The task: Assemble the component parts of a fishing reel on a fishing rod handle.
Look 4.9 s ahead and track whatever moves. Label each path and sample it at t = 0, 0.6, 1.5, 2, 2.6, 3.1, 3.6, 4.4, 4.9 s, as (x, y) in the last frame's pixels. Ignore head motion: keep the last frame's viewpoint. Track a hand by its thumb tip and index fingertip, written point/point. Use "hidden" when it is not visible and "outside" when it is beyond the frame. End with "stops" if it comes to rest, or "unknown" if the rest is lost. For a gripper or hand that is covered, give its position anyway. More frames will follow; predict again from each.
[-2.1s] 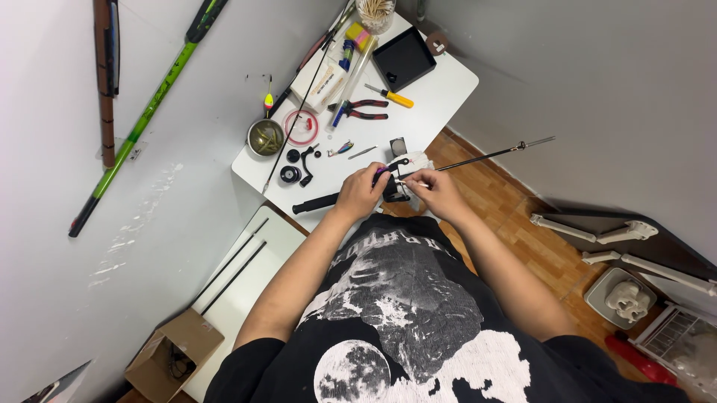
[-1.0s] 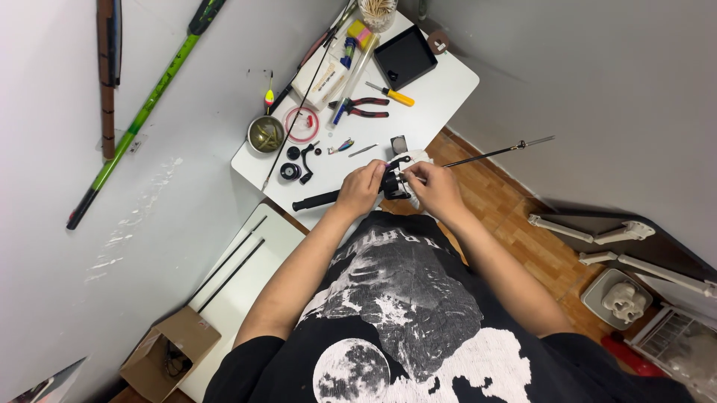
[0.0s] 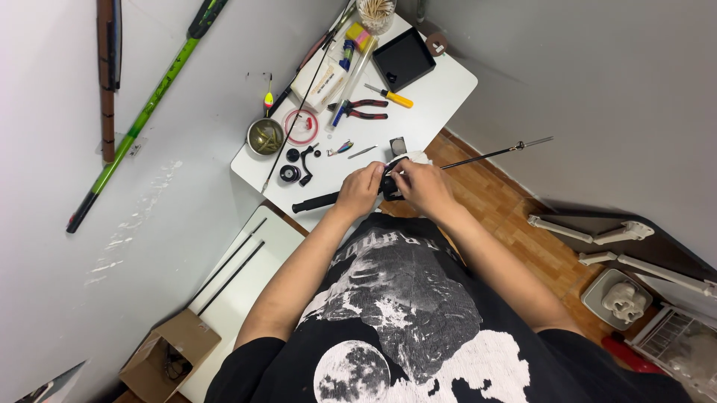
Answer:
wooden cotton swab: (397, 172) (397, 171) (400, 170) (402, 170) (402, 170) (406, 168) (407, 167) (418, 163) (415, 161)
right hand: (393, 175)/(397, 174) (396, 177)/(399, 177) (397, 173)/(403, 172) (395, 175)/(402, 175) (393, 173)/(409, 172) (404, 175)/(410, 172) (404, 173)/(410, 172) (414, 168)/(421, 169) (410, 167)/(418, 166)

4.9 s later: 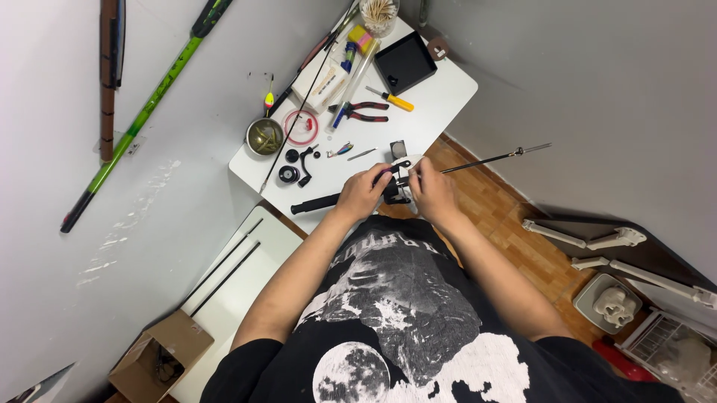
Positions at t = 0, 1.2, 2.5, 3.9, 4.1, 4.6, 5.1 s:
wooden cotton swab: (416, 166) (419, 168) (430, 172) (436, 170) stops
left hand: (390, 174)/(390, 168) (388, 173)/(388, 169) (387, 171)/(388, 170) (405, 172)/(403, 163) (407, 169)/(404, 164) stops
right hand: (411, 171)/(418, 171) (414, 174)/(421, 175) (424, 171)/(429, 175) (430, 167)/(432, 172) stops

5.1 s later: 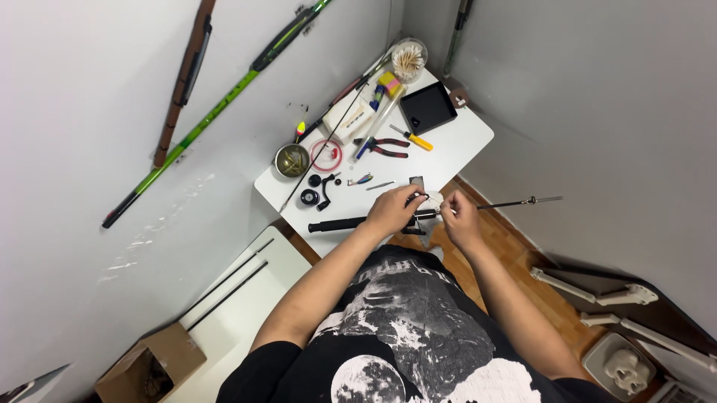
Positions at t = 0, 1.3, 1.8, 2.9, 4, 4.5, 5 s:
wooden cotton swab: (450, 208) (439, 199) (433, 200) stops
left hand: (425, 198)/(422, 193) (422, 201)/(420, 197) (419, 198)/(419, 197) (412, 198)/(416, 199) (411, 198)/(415, 199) (412, 198)/(416, 198) (414, 213)/(409, 197)
right hand: (444, 202)/(446, 208) (442, 202)/(434, 198) stops

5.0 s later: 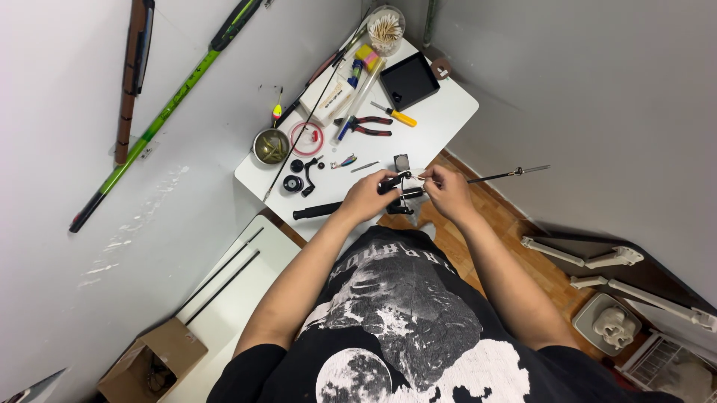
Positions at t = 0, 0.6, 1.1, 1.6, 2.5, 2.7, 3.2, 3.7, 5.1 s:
wooden cotton swab: (419, 177) (412, 181) (410, 185) (403, 187) (406, 196) (408, 198) (411, 200) (415, 199) (428, 202)
left hand: (401, 193)/(395, 177) (408, 219)/(395, 177) (407, 219)/(396, 175) (402, 219)/(397, 174) (401, 221)/(398, 171) (399, 224)/(397, 168) (399, 218)/(396, 176) (398, 219)/(396, 177) (395, 189)/(388, 187)
right hand: (428, 180)/(424, 177) (416, 184)/(415, 182) (414, 187)/(413, 184) (404, 194)/(402, 186) (410, 206)/(410, 204) (412, 209)/(412, 206) (413, 204)/(412, 203) (419, 207)/(417, 204) (428, 202)/(425, 205)

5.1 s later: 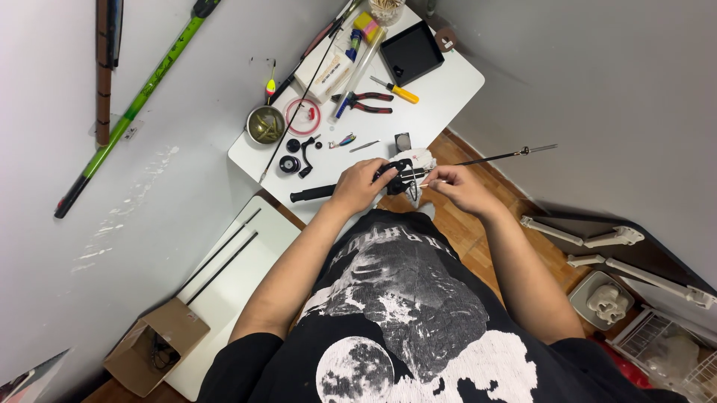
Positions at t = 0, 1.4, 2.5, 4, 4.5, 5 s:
wooden cotton swab: (429, 184) (413, 173) (414, 181) (425, 172) stops
left hand: (395, 171)/(388, 168) (389, 169)/(391, 159) (389, 168)/(389, 158) (397, 201)/(388, 155) stops
right hand: (429, 184)/(426, 187) (412, 177)/(414, 180) (414, 185)/(412, 187) (423, 178)/(420, 177) stops

